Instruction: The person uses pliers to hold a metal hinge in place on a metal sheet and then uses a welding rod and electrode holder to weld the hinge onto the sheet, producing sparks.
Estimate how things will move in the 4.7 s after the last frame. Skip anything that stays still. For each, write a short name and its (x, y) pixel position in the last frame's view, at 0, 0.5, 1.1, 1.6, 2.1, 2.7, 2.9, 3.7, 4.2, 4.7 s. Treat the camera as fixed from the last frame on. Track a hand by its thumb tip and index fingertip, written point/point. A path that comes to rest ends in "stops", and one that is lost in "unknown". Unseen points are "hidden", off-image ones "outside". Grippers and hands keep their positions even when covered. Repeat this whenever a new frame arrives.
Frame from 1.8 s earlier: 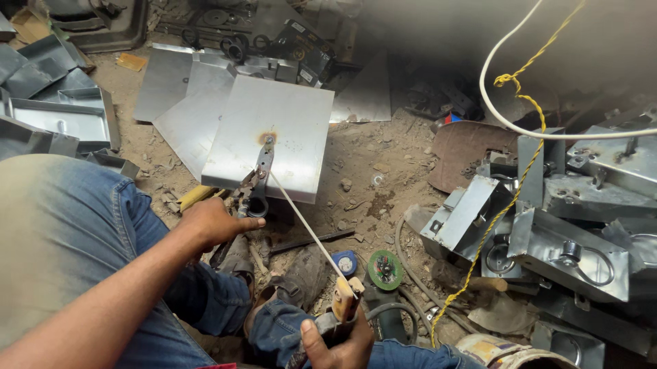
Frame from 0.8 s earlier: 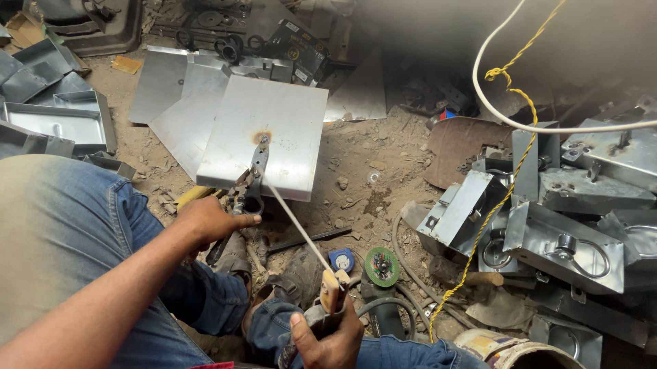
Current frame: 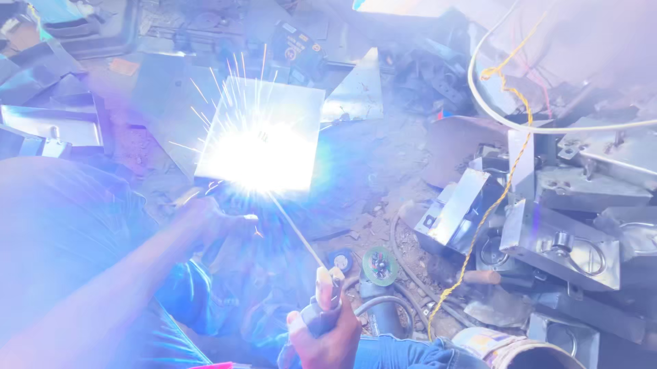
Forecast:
metal pliers: (232, 199) (227, 203) (228, 312) (236, 323) (238, 323) (219, 199) (230, 195) (242, 201) stops
electrode holder with welding rod: (323, 303) (329, 314) (356, 317) (345, 324) (346, 320) (359, 312) stops
left hand: (263, 223)/(242, 223) (247, 228)/(211, 239) (199, 352)/(247, 322) (214, 363)/(252, 338) (217, 365)/(251, 342) (219, 227)/(208, 206) (225, 222)/(210, 208) (244, 230)/(222, 217) (241, 237)/(217, 219) (239, 236)/(217, 220)
right hand: (295, 319)/(325, 281) (298, 324)/(326, 290) (354, 320)/(352, 293) (356, 326)/(343, 301) (360, 321)/(346, 299) (361, 311)/(363, 290) stops

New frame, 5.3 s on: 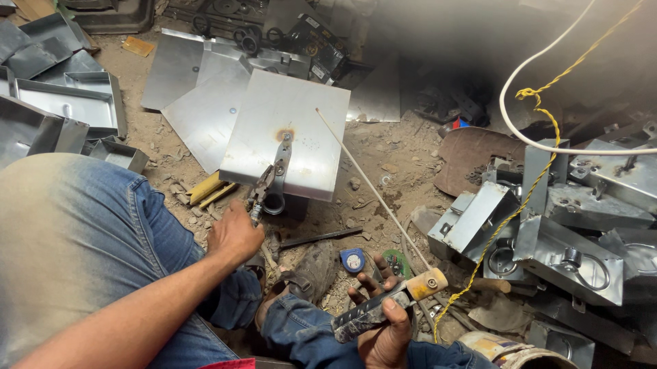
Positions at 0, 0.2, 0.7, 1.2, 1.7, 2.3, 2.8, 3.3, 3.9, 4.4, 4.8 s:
electrode holder with welding rod: (386, 304) (387, 304) (381, 306) (354, 313) (344, 315) (343, 314) (339, 310) (342, 310) stops
left hand: (259, 226)/(235, 207) (260, 227)/(234, 207) (260, 228)/(233, 210) (262, 226)/(232, 213) (269, 213)/(232, 212) stops
right hand: (387, 301)/(387, 285) (387, 302)/(386, 285) (364, 307)/(379, 292) (327, 321)/(351, 291) (316, 323)/(343, 290) (315, 323)/(341, 290) (312, 318)/(336, 287) (314, 320)/(340, 284) (315, 320)/(338, 286) (317, 317)/(341, 289) (318, 314)/(337, 295)

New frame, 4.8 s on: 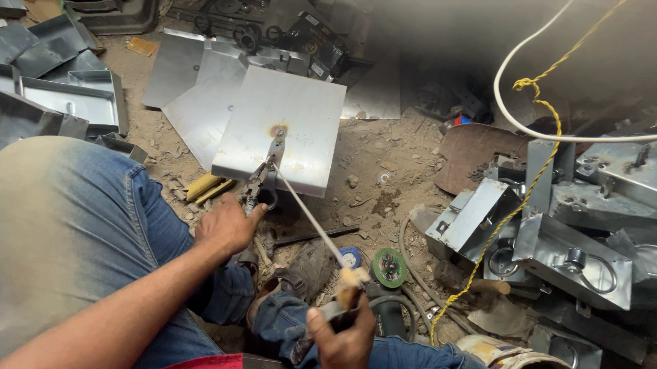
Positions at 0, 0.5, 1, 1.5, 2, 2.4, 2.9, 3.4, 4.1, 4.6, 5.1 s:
electrode holder with welding rod: (342, 304) (336, 306) (338, 308) (336, 308) (332, 310) (329, 309) (337, 312) (330, 309) (338, 312) (329, 309) (328, 310)
right hand: (314, 309)/(335, 291) (312, 312)/(332, 293) (309, 315)/(334, 284) (309, 322)/(339, 280) (304, 314)/(331, 284) (302, 317)/(325, 288) (309, 315)/(335, 290) (301, 317)/(326, 287) (308, 317)/(335, 291) (300, 316)/(324, 288) (300, 318)/(324, 286)

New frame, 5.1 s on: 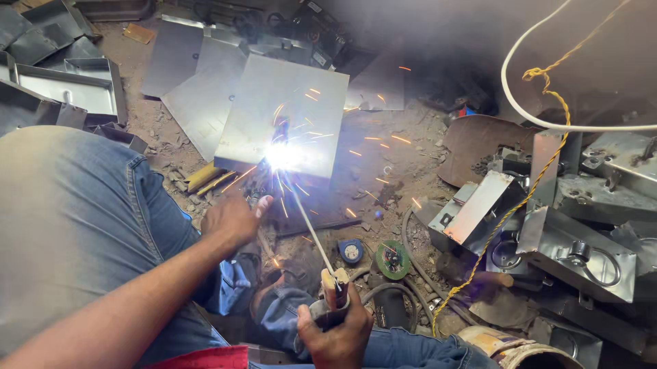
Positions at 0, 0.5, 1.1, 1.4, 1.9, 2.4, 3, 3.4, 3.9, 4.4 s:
metal pliers: (256, 182) (258, 180) (258, 181) (259, 184) (261, 182) (260, 181) (260, 182) (261, 183) (253, 177) (250, 165)
electrode holder with welding rod: (331, 302) (335, 302) (333, 300) (333, 301) (353, 300) (343, 300) (345, 302) (352, 303) (355, 297) (350, 291)
left hand: (270, 200)/(238, 201) (271, 200)/(235, 193) (271, 200)/(237, 197) (273, 199)/(238, 195) (273, 202)/(237, 199) (272, 200)/(237, 197) (272, 201)/(237, 199) (271, 211)/(234, 196) (265, 202)/(235, 197) (262, 182)/(252, 191)
right hand: (302, 310)/(326, 279) (307, 306)/(335, 280) (304, 306)/(327, 284) (305, 307)/(329, 282) (326, 303)/(348, 291) (314, 305)/(339, 288) (315, 305)/(341, 290) (322, 305)/(347, 290) (327, 297)/(353, 288) (324, 288)/(351, 282)

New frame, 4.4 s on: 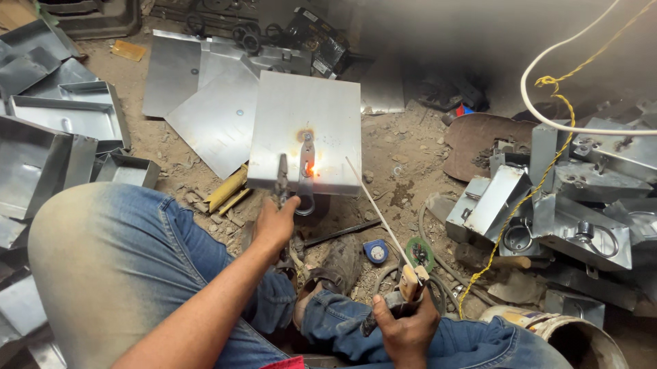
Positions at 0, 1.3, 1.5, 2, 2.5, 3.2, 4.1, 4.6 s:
metal pliers: (281, 184) (300, 188) (298, 190) (296, 202) (333, 287) (341, 255) stops
electrode holder with welding rod: (402, 296) (398, 192) (402, 194) (392, 202) (411, 200) stops
left hand: (297, 201)/(283, 209) (310, 205)/(302, 212) (308, 203)/(286, 208) (315, 226)/(302, 224) (340, 280)/(350, 289) (350, 258)/(361, 268) stops
right hand: (377, 297)/(399, 287) (384, 203)/(408, 188) (385, 206)/(407, 192) (401, 199)/(396, 189) (334, 290)/(337, 275) (355, 231)/(353, 230) (345, 245)/(343, 230) (356, 264)/(348, 230)

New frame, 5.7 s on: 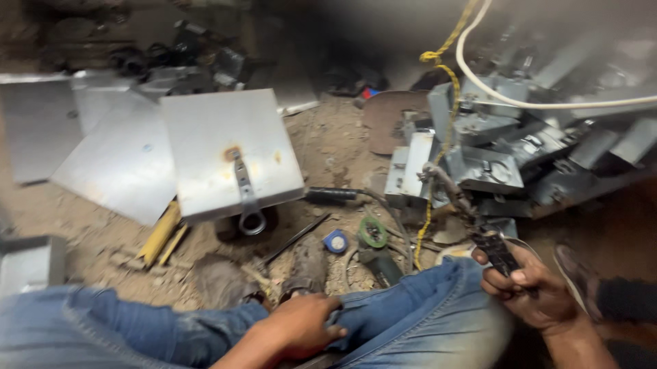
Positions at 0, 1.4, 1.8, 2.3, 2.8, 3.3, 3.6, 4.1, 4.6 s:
metal pliers: (483, 234) (537, 299) (529, 301) (524, 299) (533, 304) (539, 301) (576, 306) (588, 313) (526, 298)
left hand: (342, 335)/(335, 312) (287, 356)/(287, 323) (291, 358)/(288, 323) stops
right hand: (519, 275)/(481, 258) (554, 323)/(549, 320) (542, 314)/(534, 306) (538, 310)/(534, 313) (544, 317)/(539, 307) (552, 316)/(543, 315) (588, 340)/(574, 331) (599, 355)/(579, 328) (526, 315)/(524, 305)

